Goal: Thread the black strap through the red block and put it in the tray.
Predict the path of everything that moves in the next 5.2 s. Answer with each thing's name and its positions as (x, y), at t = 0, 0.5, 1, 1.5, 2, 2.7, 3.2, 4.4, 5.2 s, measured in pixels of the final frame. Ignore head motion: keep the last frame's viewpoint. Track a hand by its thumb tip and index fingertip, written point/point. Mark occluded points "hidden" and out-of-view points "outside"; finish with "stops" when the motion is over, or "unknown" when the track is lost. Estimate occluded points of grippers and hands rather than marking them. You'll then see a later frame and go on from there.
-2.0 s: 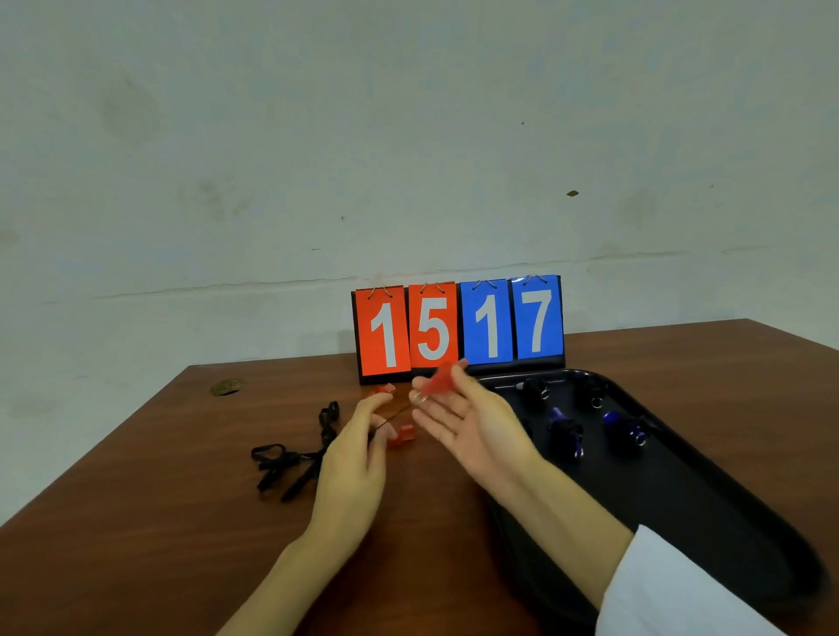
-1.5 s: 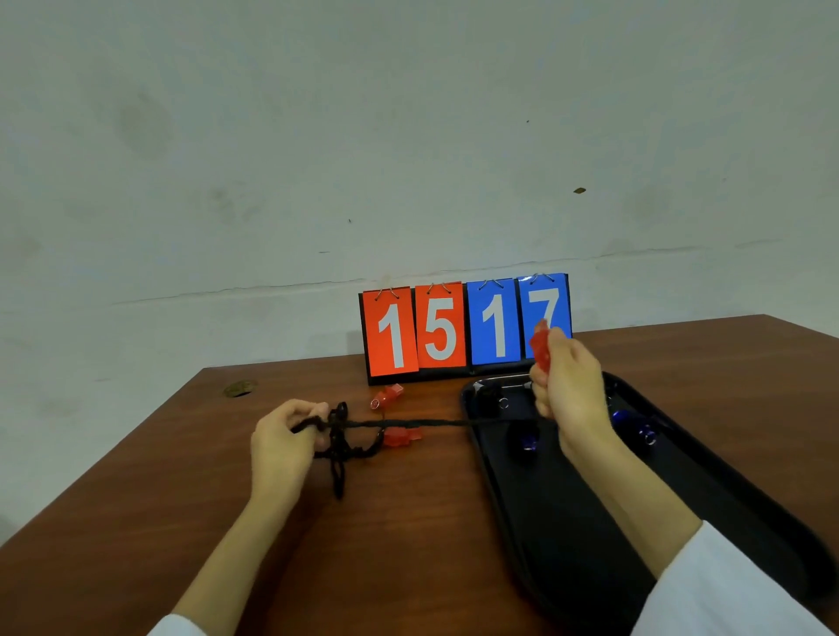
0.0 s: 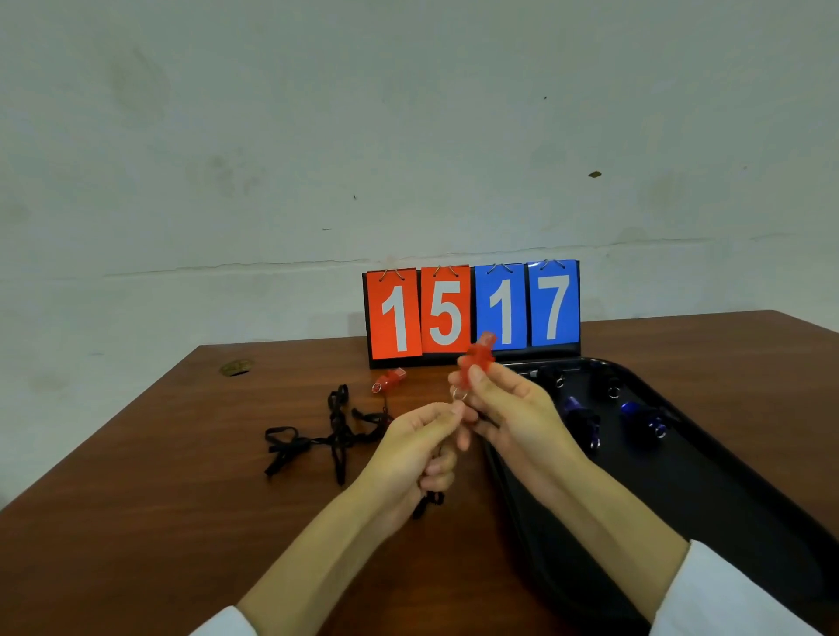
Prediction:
red whistle with black strap: (478, 359) (617, 319) (479, 354) (485, 365) (454, 438) (445, 397) (467, 404) (479, 386) (430, 440)
left hand: (462, 404)/(480, 423) (393, 405)/(397, 407) (423, 395)/(424, 357) (459, 412)/(453, 430) (450, 418)/(469, 413) (439, 396)/(443, 430) (483, 440)/(474, 453) (455, 414)/(463, 433) (433, 398)/(417, 437)
right hand: (469, 370)/(453, 362) (607, 321)/(587, 319) (480, 371)/(470, 355) (486, 375)/(480, 368) (463, 434)/(445, 411) (456, 408)/(451, 387) (477, 407)/(473, 387) (493, 389)/(494, 365) (446, 439)/(430, 413)

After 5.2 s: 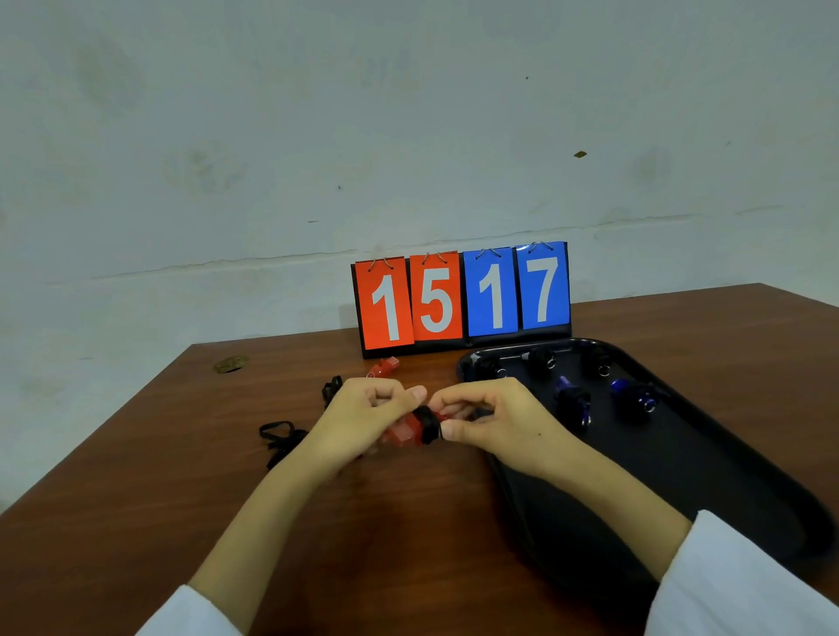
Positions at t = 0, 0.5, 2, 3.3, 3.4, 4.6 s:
red whistle with black strap: (422, 425) (468, 366) (460, 371) (431, 405) (438, 392) (444, 395)
left hand: (424, 383)/(409, 422) (452, 406)/(450, 436) (456, 406)/(457, 436) (422, 392)/(431, 383) (419, 390)/(430, 373) (422, 382)/(435, 377)
right hand: (438, 422)/(421, 398) (483, 373)/(482, 353) (474, 379)/(471, 363) (443, 418)/(421, 412) (448, 408)/(428, 404) (455, 399)/(451, 376)

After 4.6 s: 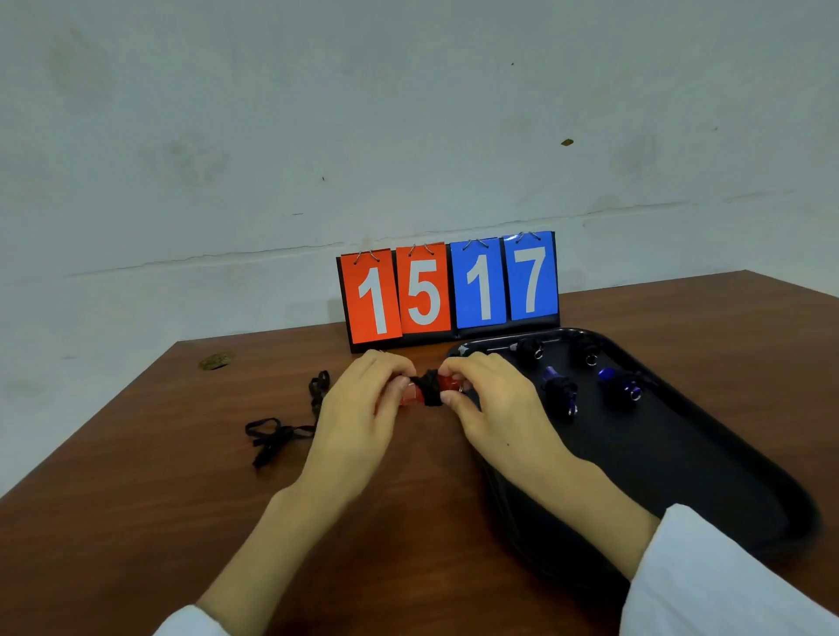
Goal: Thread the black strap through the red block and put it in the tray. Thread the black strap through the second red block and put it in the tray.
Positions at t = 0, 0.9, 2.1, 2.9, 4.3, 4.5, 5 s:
red whistle with black strap: (429, 388) (433, 395) (429, 411) (421, 425) (564, 483) (557, 478) (557, 478)
red whistle with black strap: (388, 401) (388, 401) (388, 401) (388, 401) (388, 401) (390, 400) (409, 362)
left hand: (405, 375)/(419, 370) (424, 394)/(427, 370) (425, 402)/(425, 401) (416, 398)/(418, 407) (383, 391)/(379, 371) (396, 398)/(383, 384) (416, 382)/(410, 341)
right hand: (440, 392)/(436, 368) (446, 409)/(444, 381) (440, 433)/(440, 406) (436, 445)/(431, 421) (538, 490)/(558, 418) (514, 456)/(528, 384) (402, 370)/(398, 360)

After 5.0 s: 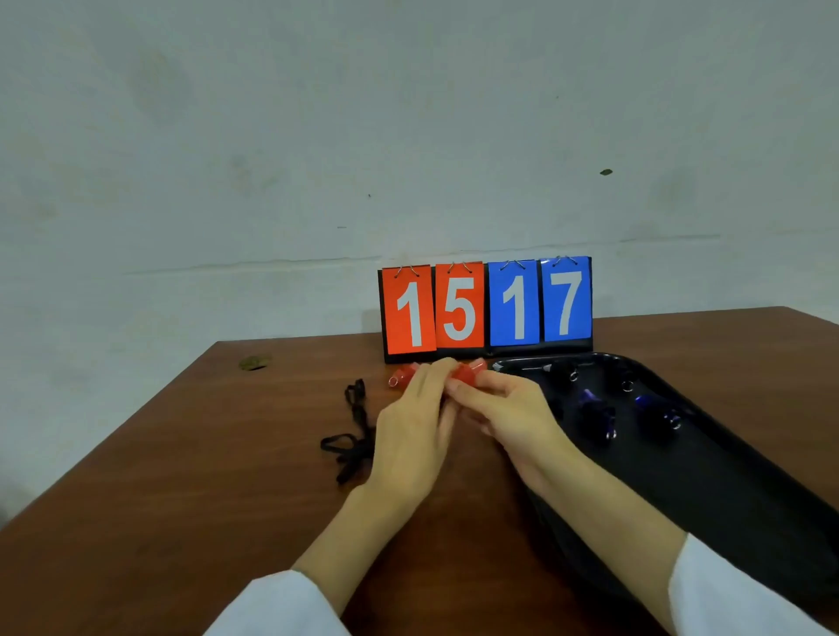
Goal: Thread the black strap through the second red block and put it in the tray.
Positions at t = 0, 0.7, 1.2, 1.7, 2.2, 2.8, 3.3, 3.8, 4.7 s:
red whistle with black strap: (465, 374) (551, 328) (488, 358) (562, 315) (558, 319) (487, 360) (495, 391) (454, 416) (466, 426)
left hand: (458, 395)/(455, 355) (333, 389)/(322, 380) (485, 368)/(517, 382) (475, 400)/(475, 413) (332, 402)/(312, 365) (492, 380)/(505, 411) (465, 395)/(473, 395) (454, 381)/(462, 384) (480, 391)/(476, 410)
right hand: (448, 382)/(443, 373) (544, 324)/(544, 342) (490, 359)/(469, 359) (568, 309)/(538, 319) (563, 313)/(539, 325) (487, 376)/(465, 377) (503, 391)/(501, 364) (469, 418)/(483, 388) (477, 434)/(477, 413)

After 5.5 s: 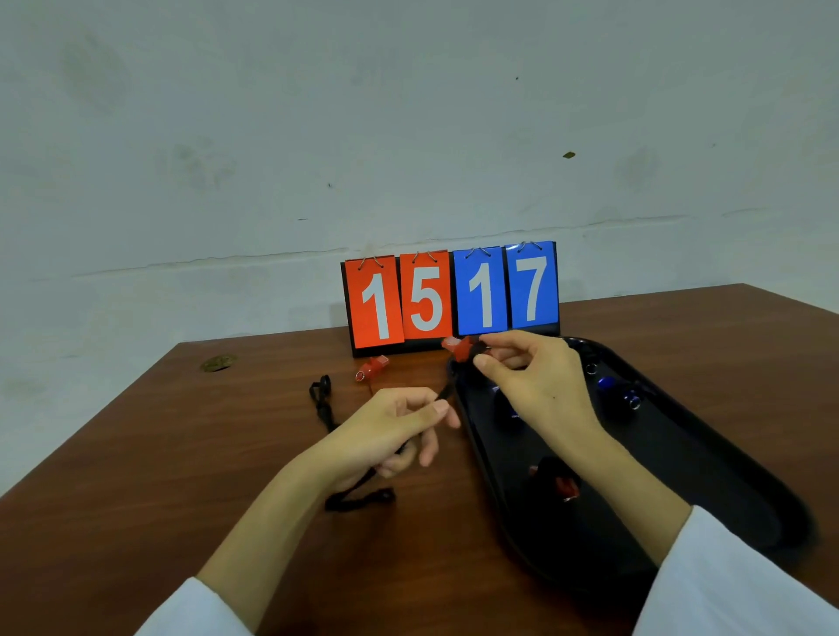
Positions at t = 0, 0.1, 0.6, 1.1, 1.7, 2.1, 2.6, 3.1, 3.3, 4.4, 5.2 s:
red whistle with black strap: (468, 350) (462, 365) (419, 434) (435, 376) (436, 429) (420, 422) (454, 371) (432, 430) (427, 413) (445, 368) (440, 383)
left hand: (450, 402)/(458, 425) (455, 403)/(465, 425) (433, 386)/(421, 421) (432, 373)/(438, 413) (446, 388)/(442, 411) (426, 379)/(424, 403) (447, 398)/(452, 429) (437, 390)/(440, 387) (424, 374)/(426, 375) (431, 379)/(435, 359) (426, 391)/(433, 374)
right hand: (478, 355)/(481, 333) (470, 368)/(471, 343) (433, 432)/(420, 412) (447, 385)/(432, 357) (442, 426)/(428, 404) (432, 420)/(413, 357) (465, 375)/(460, 356) (442, 418)/(425, 406) (442, 409)/(417, 397) (453, 380)/(429, 373) (439, 395)/(427, 378)

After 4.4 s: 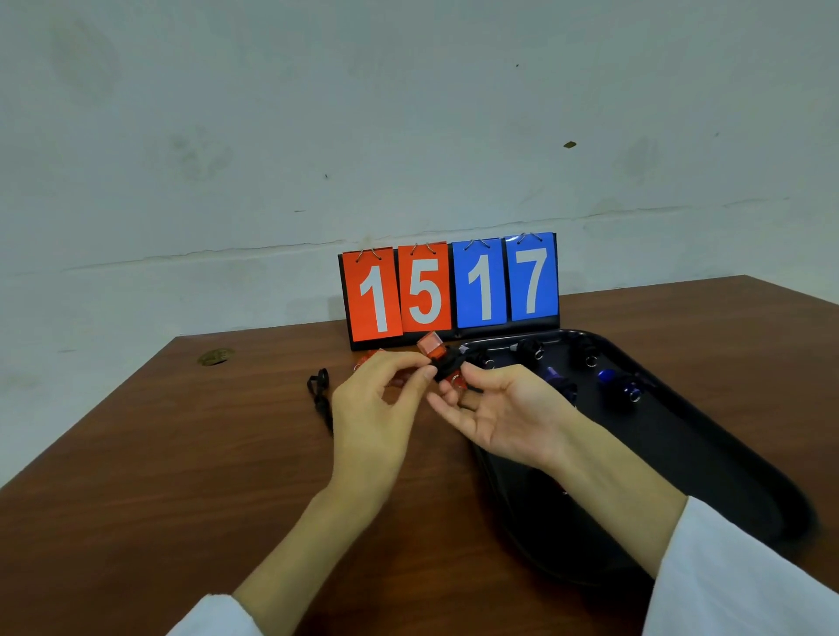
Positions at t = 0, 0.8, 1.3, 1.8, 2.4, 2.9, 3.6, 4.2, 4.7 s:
red whistle with black strap: (443, 361) (438, 376) (439, 379) (439, 384) (437, 386) (439, 390) (434, 378) stops
left hand: (429, 372)/(433, 351) (424, 384)/(432, 367) (424, 383)/(430, 360) (433, 393)/(428, 350) (424, 380)/(404, 357) (443, 397)/(430, 371) (422, 380)/(421, 365) (419, 378)/(421, 352) (417, 380)/(427, 364)
right hand: (451, 373)/(427, 366) (438, 388)/(426, 371) (440, 391)/(426, 380) (441, 387)/(430, 388) (443, 387)/(430, 394) (440, 389)/(431, 395) (443, 380)/(424, 390) (445, 374)/(426, 380) (439, 382)/(428, 380)

